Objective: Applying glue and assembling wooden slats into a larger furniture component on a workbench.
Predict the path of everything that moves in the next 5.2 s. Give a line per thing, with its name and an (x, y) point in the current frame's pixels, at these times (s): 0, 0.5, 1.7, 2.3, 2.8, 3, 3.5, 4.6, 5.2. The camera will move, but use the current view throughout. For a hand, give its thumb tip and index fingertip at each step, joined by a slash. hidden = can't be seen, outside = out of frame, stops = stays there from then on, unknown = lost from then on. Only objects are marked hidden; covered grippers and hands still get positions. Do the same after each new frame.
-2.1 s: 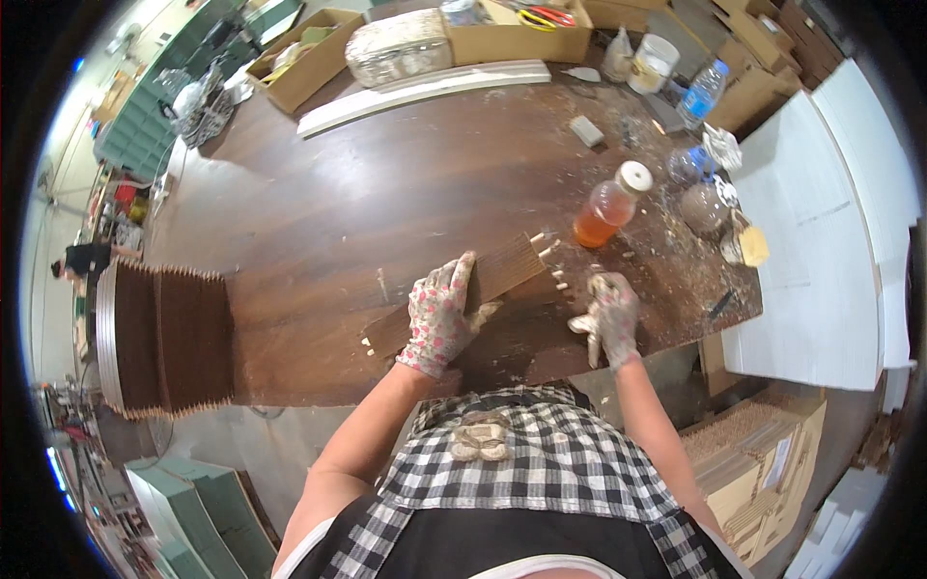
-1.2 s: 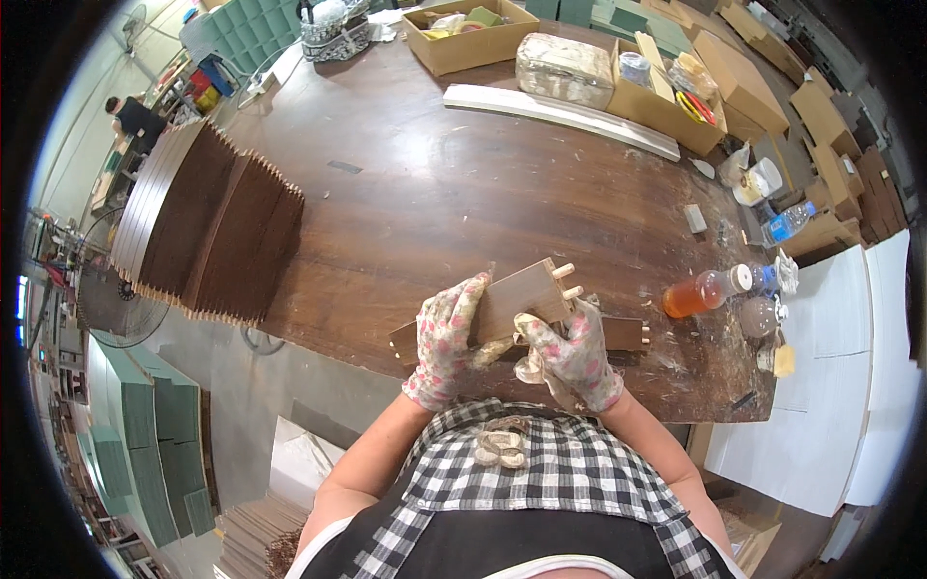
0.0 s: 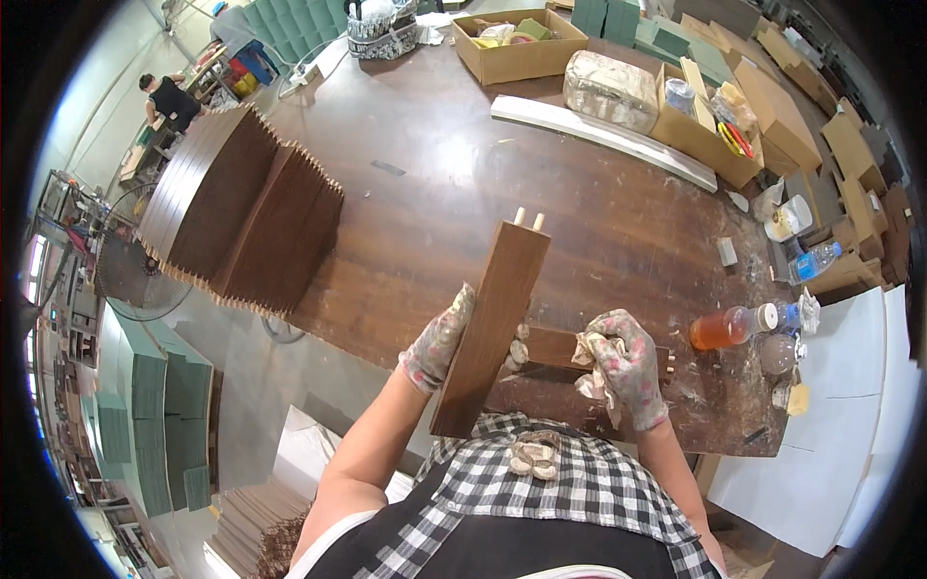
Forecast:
brown wooden slat with dowels: (492, 326) (468, 274) (363, 235) (255, 214) (258, 205) (247, 211) stops
stained white rag: (592, 369) (547, 399) (624, 358) (620, 359) (625, 364) (634, 366) (641, 367) (643, 372) (653, 379)
left hand: (463, 284)/(522, 298) (422, 213)/(483, 204) (376, 266)/(354, 210) (273, 213)/(254, 193) (273, 204)/(255, 184) (293, 203)/(274, 175) (531, 356)/(523, 298) (517, 364)/(524, 322) (505, 372)/(513, 329)
right hand: (594, 340)/(593, 335) (534, 376)/(522, 357) (621, 319)/(603, 320) (617, 319)/(607, 321) (627, 320)/(616, 323) (641, 325)/(629, 326) (649, 327)/(642, 326) (656, 346)/(657, 342) (667, 358)/(671, 358)

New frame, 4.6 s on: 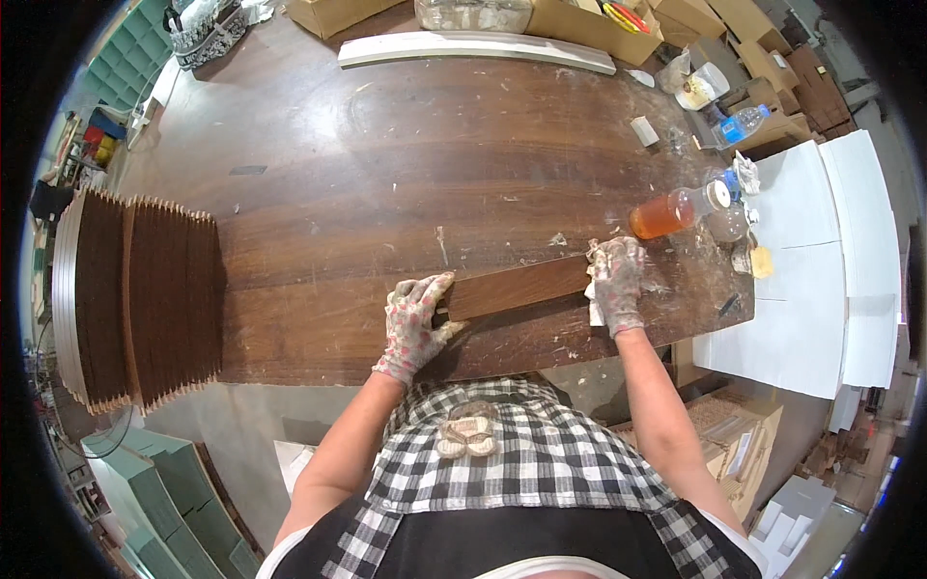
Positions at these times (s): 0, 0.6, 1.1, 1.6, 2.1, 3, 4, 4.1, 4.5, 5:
brown wooden slat with dowels: (517, 287) (523, 292) (522, 294) (519, 292) (518, 294) (558, 285) (533, 295) (524, 298) (529, 297) (531, 294)
stained white rag: (595, 282) (608, 287) (622, 290) (500, 295) (453, 306) (638, 311) (605, 284) (541, 286) (509, 303) (471, 310)
left hand: (460, 322)/(450, 276) (452, 334)/(441, 289) (457, 336)/(429, 274) (470, 330)/(429, 265) (470, 328)/(435, 264) (470, 318)/(479, 286) (472, 334)/(439, 274) (478, 331)/(441, 271) (483, 332)/(447, 269) (480, 325)/(451, 268)
right hand: (599, 252)/(599, 247) (617, 261)/(619, 259) (631, 264)/(636, 257) (497, 302)/(496, 295) (457, 314)/(453, 305) (649, 290)/(651, 284) (614, 269)/(620, 258) (540, 284)/(536, 278) (513, 305)/(511, 301) (471, 317)/(465, 309)

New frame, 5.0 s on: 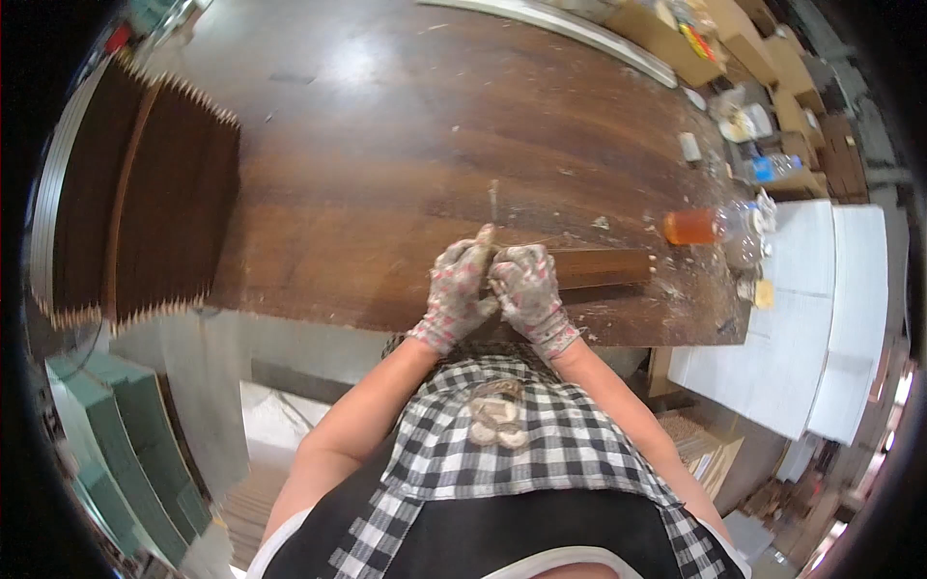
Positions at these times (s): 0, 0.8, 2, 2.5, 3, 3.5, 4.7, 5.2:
brown wooden slat with dowels: (572, 268) (546, 262) (552, 265) (574, 262) (586, 262) (573, 263) (581, 266) (565, 265)
stained white rag: (497, 275) (718, 214) (713, 272) (527, 274) (511, 264) (544, 279) (510, 283) (589, 256)
left hand: (500, 292)/(487, 227) (467, 290)/(458, 235) (489, 295)/(462, 236) (500, 295)/(482, 246) (514, 296)/(497, 249) (509, 298)/(494, 254) (508, 293)/(496, 250) (552, 308)/(534, 219)
right hand: (494, 282)/(491, 272) (718, 208)/(729, 194) (725, 238)/(728, 218) (530, 273)/(529, 264) (507, 261)/(507, 251) (535, 279)/(537, 273) (512, 285)/(513, 277) (596, 249)/(593, 237)

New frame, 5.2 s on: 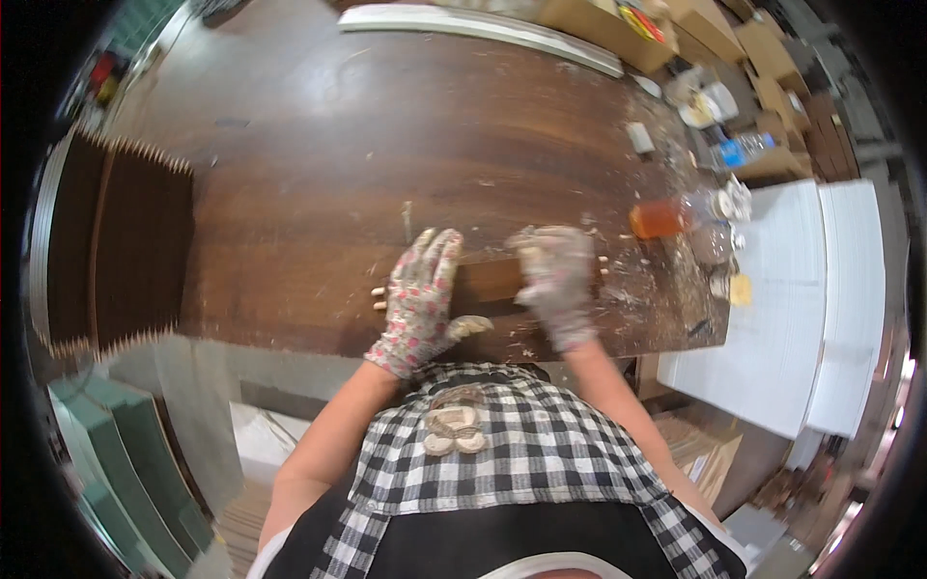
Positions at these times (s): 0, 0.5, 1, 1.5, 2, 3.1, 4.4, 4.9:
stained white rag: (523, 268) (587, 277) (577, 264) (715, 327) (667, 333) (614, 287) (669, 311) (593, 278)
yellow sponge block: (740, 289) (740, 289) (740, 289) (740, 289) (660, 274) (599, 241) (741, 285) (741, 285)
left hand: (485, 323)/(453, 236) (480, 303)/(485, 256) (485, 306)/(490, 259) (467, 307)/(472, 258) (478, 306)/(485, 258) (481, 309)/(489, 259) (471, 305)/(481, 256) (480, 308)/(488, 257)
right hand: (530, 260)/(526, 247) (590, 255)/(596, 250) (581, 260)/(584, 253) (735, 294)/(751, 292) (662, 286)/(672, 264) (601, 255)/(610, 230) (685, 285)/(691, 280) (598, 243)/(602, 246)

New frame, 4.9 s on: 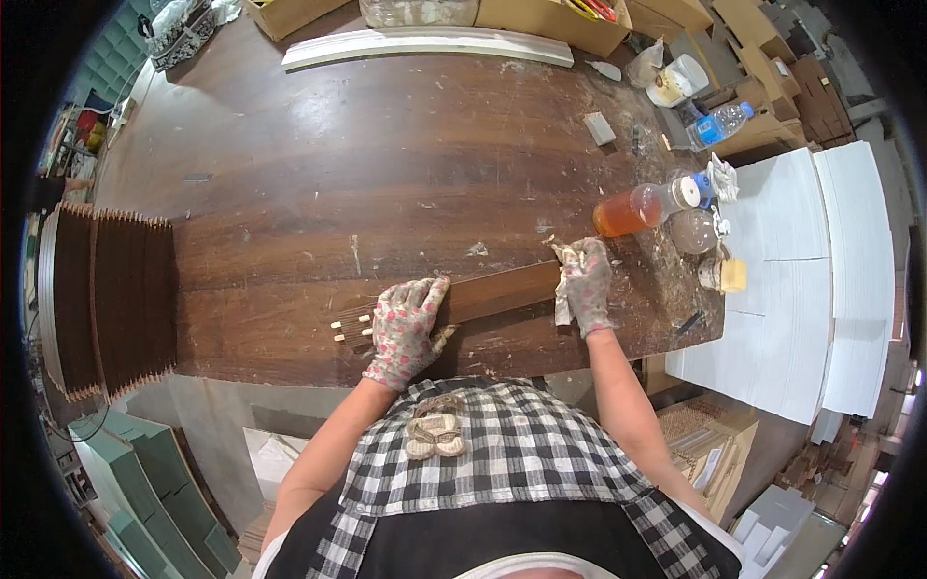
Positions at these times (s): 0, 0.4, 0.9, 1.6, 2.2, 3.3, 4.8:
brown wooden slat with dowels: (471, 298) (473, 301) (459, 264) (410, 282) (298, 197) (376, 309) (337, 307)
stained white rag: (565, 287) (573, 290) (587, 287) (503, 143) (399, 360) (551, 249) (525, 290)
left hand: (446, 329)/(446, 279) (450, 327)/(446, 278) (433, 304)/(419, 255) (381, 279)/(424, 271) (283, 209)/(343, 184) (412, 330)/(387, 264) (382, 309)/(338, 264)
right hand: (567, 249)/(572, 252) (583, 248)/(587, 248) (600, 256)/(602, 246) (487, 88)/(497, 82) (404, 364)/(398, 356) (544, 218)/(538, 212) (527, 258)/(532, 255)

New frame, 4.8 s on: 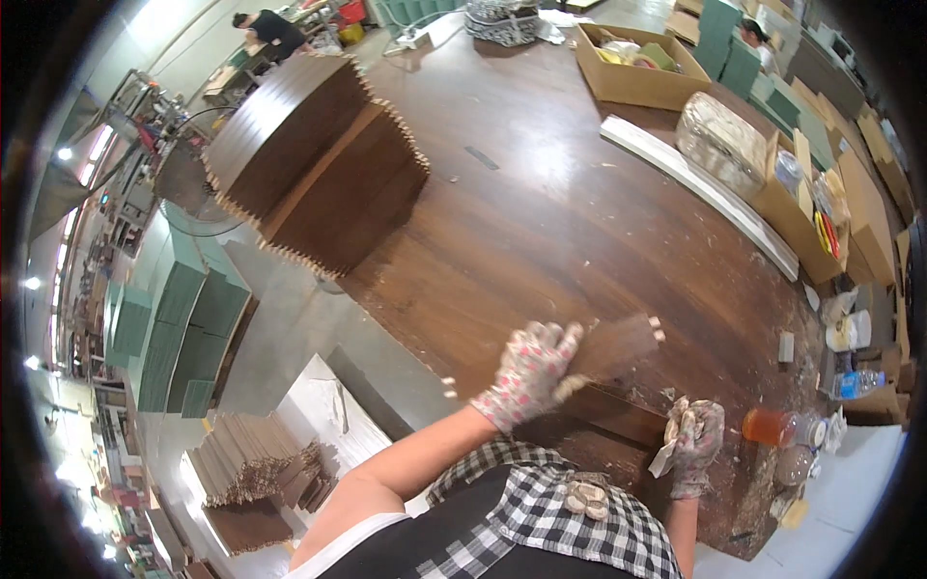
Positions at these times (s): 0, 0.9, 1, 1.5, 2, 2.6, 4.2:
brown wooden slat with dowels: (565, 362) (327, 161) (328, 168) (326, 158) (326, 158) (326, 158) hidden
stack of brown wooden slats: (608, 410) (608, 410) (608, 410) (608, 410) (608, 413) (617, 414) (622, 433)
stained white rag: (672, 437) (656, 424) (656, 428) (682, 429) (694, 464) (549, 390) (594, 423)
left hand: (578, 383)/(573, 327) (341, 157)/(331, 140) (339, 161)/(332, 144) (527, 383)/(542, 313) (539, 407)/(563, 365) (543, 403)/(559, 341) (551, 433)/(575, 388)
right hand: (691, 414)/(694, 414) (671, 403)/(671, 400) (669, 405)/(670, 402) (698, 407)/(705, 399) (710, 445)/(713, 444) (555, 400)/(560, 390) (593, 427)/(601, 425)

